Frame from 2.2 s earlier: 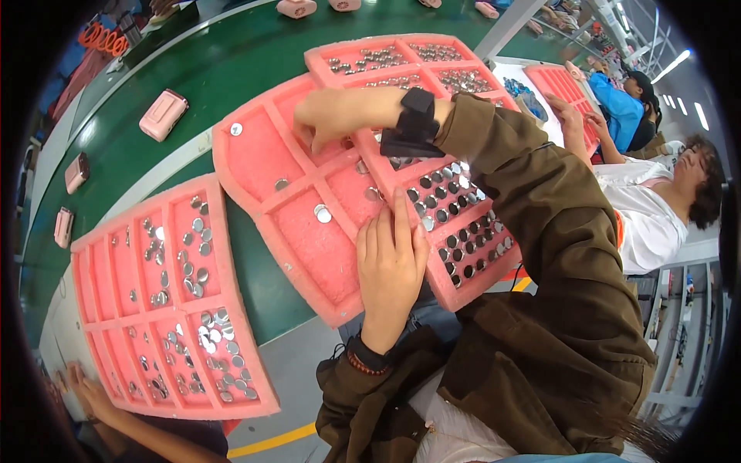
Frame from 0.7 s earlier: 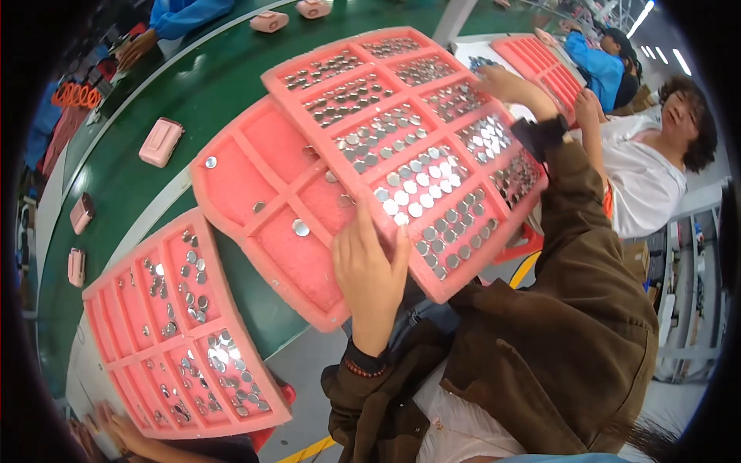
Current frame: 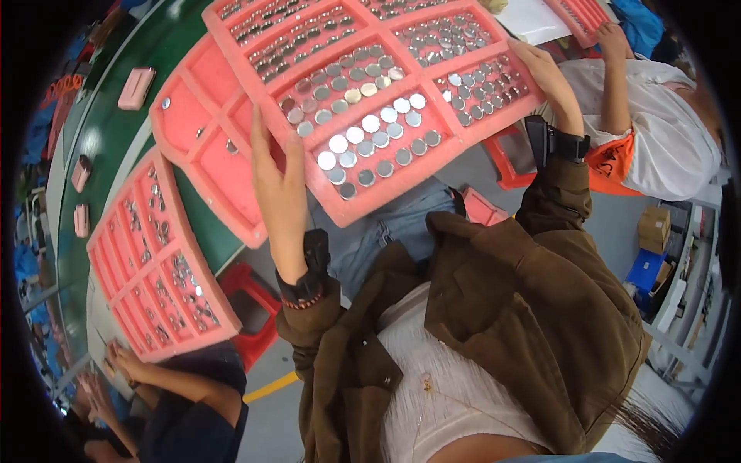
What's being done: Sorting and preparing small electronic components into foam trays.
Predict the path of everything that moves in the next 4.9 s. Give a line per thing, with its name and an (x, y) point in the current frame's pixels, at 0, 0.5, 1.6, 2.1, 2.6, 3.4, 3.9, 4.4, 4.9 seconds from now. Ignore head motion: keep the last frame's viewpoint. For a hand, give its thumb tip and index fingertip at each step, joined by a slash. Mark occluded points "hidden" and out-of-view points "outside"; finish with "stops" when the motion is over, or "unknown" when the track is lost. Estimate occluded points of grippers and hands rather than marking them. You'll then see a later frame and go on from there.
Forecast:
pink foam tray full of metal discs: (376, 52) (331, 51) (283, 114) (289, 77) (304, 81) (292, 66) (297, 49) (292, 50) (285, 49)
left hand: (295, 133)/(259, 107) (227, 185)/(213, 167) (279, 249)/(285, 235) (270, 233)/(258, 225) (263, 229)/(248, 220) (235, 270)/(231, 247) (219, 270)/(214, 255) (215, 276)/(209, 263) (219, 265)/(206, 257)
right hand: (510, 43)/(500, 46) (489, 75)/(478, 71) (442, 162)/(418, 156) (438, 175)/(415, 174) (450, 49)/(432, 51) (449, 80)/(435, 83) (433, 111)/(417, 115) (492, 36)/(469, 32) (480, 31)/(463, 24)

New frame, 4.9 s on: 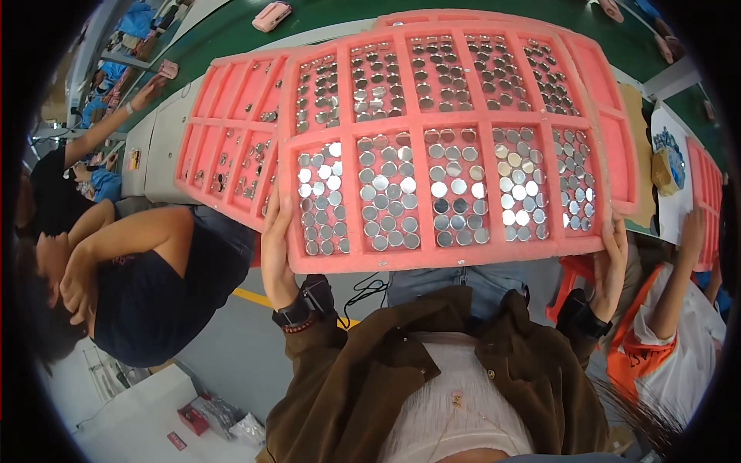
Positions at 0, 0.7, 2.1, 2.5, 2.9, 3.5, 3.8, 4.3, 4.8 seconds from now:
pink foam tray full of metal discs: (443, 122) (477, 108) (548, 105) (570, 121) (501, 119) (469, 117) (452, 121) (479, 117) (467, 123)
pink foam tray with a few discs: (591, 93) (591, 93) (591, 93) (591, 93) (591, 93) (572, 59) (571, 53) (597, 53) (617, 21)
left hand: (286, 197)/(286, 180) (277, 206)/(280, 188) (460, 326)/(474, 325) (489, 236)/(493, 219) (502, 232)/(507, 214) (465, 237)/(464, 213) (470, 252)/(467, 228) (512, 240)/(514, 215) (489, 233)/(484, 206)
right hand: (607, 225)/(602, 207) (608, 213)/(597, 202) (616, 193)/(596, 188) (605, 207)/(587, 203) (618, 183)/(605, 194) (584, 82)/(579, 64) (586, 67)/(580, 53) (620, 56)/(615, 42) (644, 29)/(637, 15)

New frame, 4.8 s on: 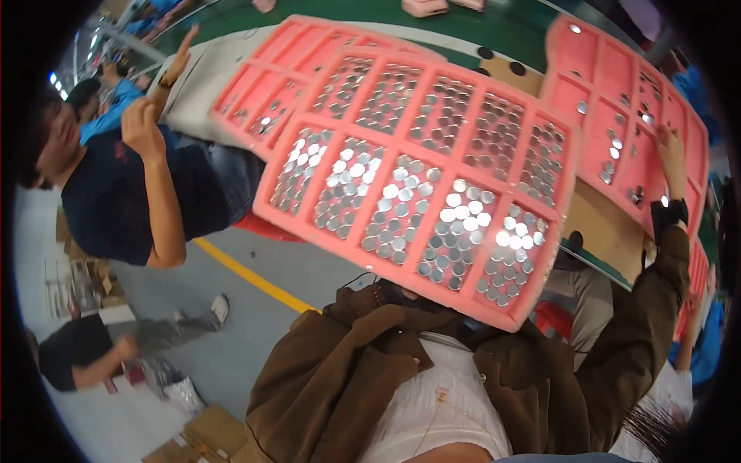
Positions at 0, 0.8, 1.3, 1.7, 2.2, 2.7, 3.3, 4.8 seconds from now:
pink foam tray full of metal discs: (423, 156) (415, 148) (411, 142) (416, 159) (409, 135) stops
pink foam tray with a few discs: (634, 122) (634, 70) (623, 93) (637, 128) (649, 161) (641, 201) (654, 250) (649, 257)
left hand: (433, 264)/(439, 240) (442, 270)/(446, 243) (466, 261)/(470, 229) (506, 262)/(530, 257) (578, 302)/(586, 297) (599, 307)/(605, 298) (607, 312)/(618, 292) (602, 271)/(612, 252)
right hand: (660, 136)/(658, 122) (661, 93)/(659, 80) (646, 105)/(646, 99) (655, 145)/(656, 139) (667, 182)/(669, 172) (657, 213)/(659, 203) (663, 248)/(665, 234) (656, 238)/(657, 229)

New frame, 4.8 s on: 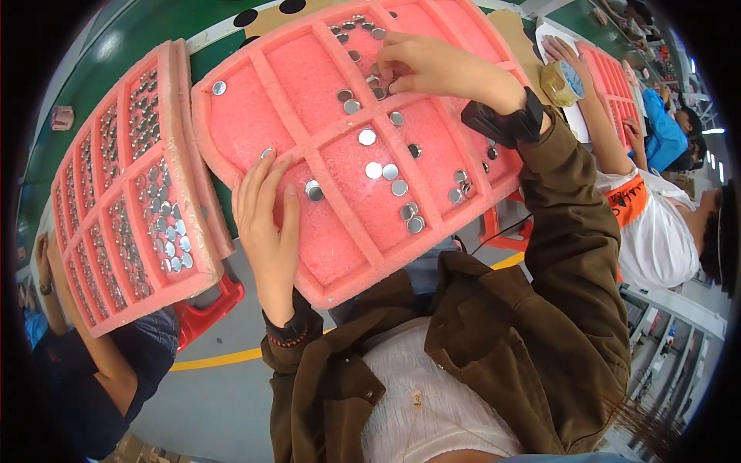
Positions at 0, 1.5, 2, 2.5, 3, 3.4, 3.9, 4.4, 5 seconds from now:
small round silver disc: hidden hidden hidden hidden hidden hidden hidden (379, 34) (320, 110)
right hand: (396, 85)/(391, 74) (357, 32)/(353, 27) (355, 35)/(354, 30) (360, 30)/(365, 28) (361, 29)/(352, 30) (372, 17)/(353, 15) (382, 19)/(374, 16) (383, 29)/(379, 21) (321, 99)/(326, 90)

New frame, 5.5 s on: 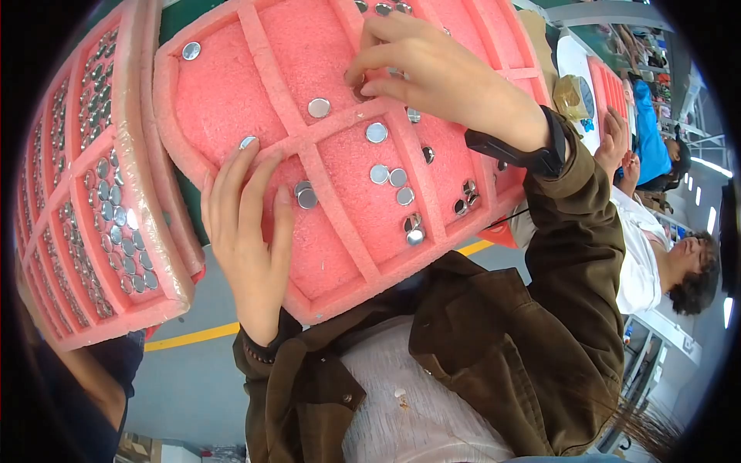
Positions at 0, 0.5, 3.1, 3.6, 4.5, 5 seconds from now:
small round silver disc: (362, 83) (335, 76) (304, 96) stops
small round silver disc: (376, 132) (376, 132) (376, 132) (379, 136) (375, 136) (356, 116)
right hand: (369, 83)/(364, 76) (344, 65)/(343, 58) (362, 80)/(339, 76) (394, 140)/(384, 125) (387, 119)/(377, 103) (374, 110)/(369, 92)

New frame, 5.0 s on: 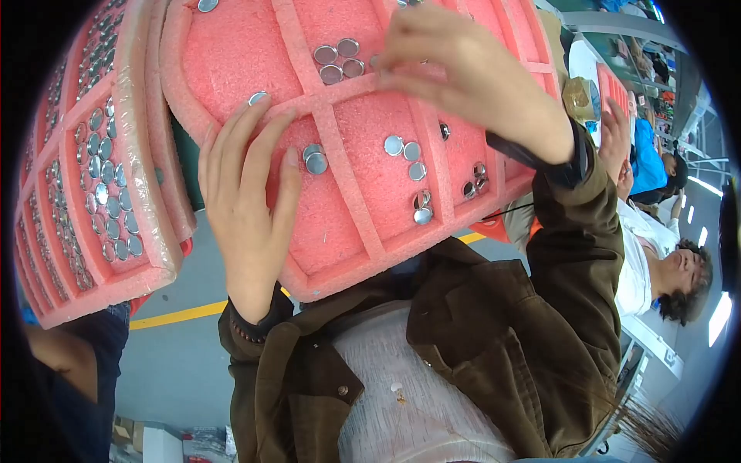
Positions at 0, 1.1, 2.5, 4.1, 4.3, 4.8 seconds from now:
handful of silver discs: (404, 150) (399, 157) (428, 199) (368, 236) (368, 236) (376, 250)
small round silver disc: hidden hidden hidden (442, 207) (436, 197) (405, 262)
right hand: (399, 73)/(396, 55) (414, 166)/(385, 143) (438, 211)/(428, 196) (435, 212)/(448, 193) (445, 209)/(452, 189) (426, 256)/(442, 232)

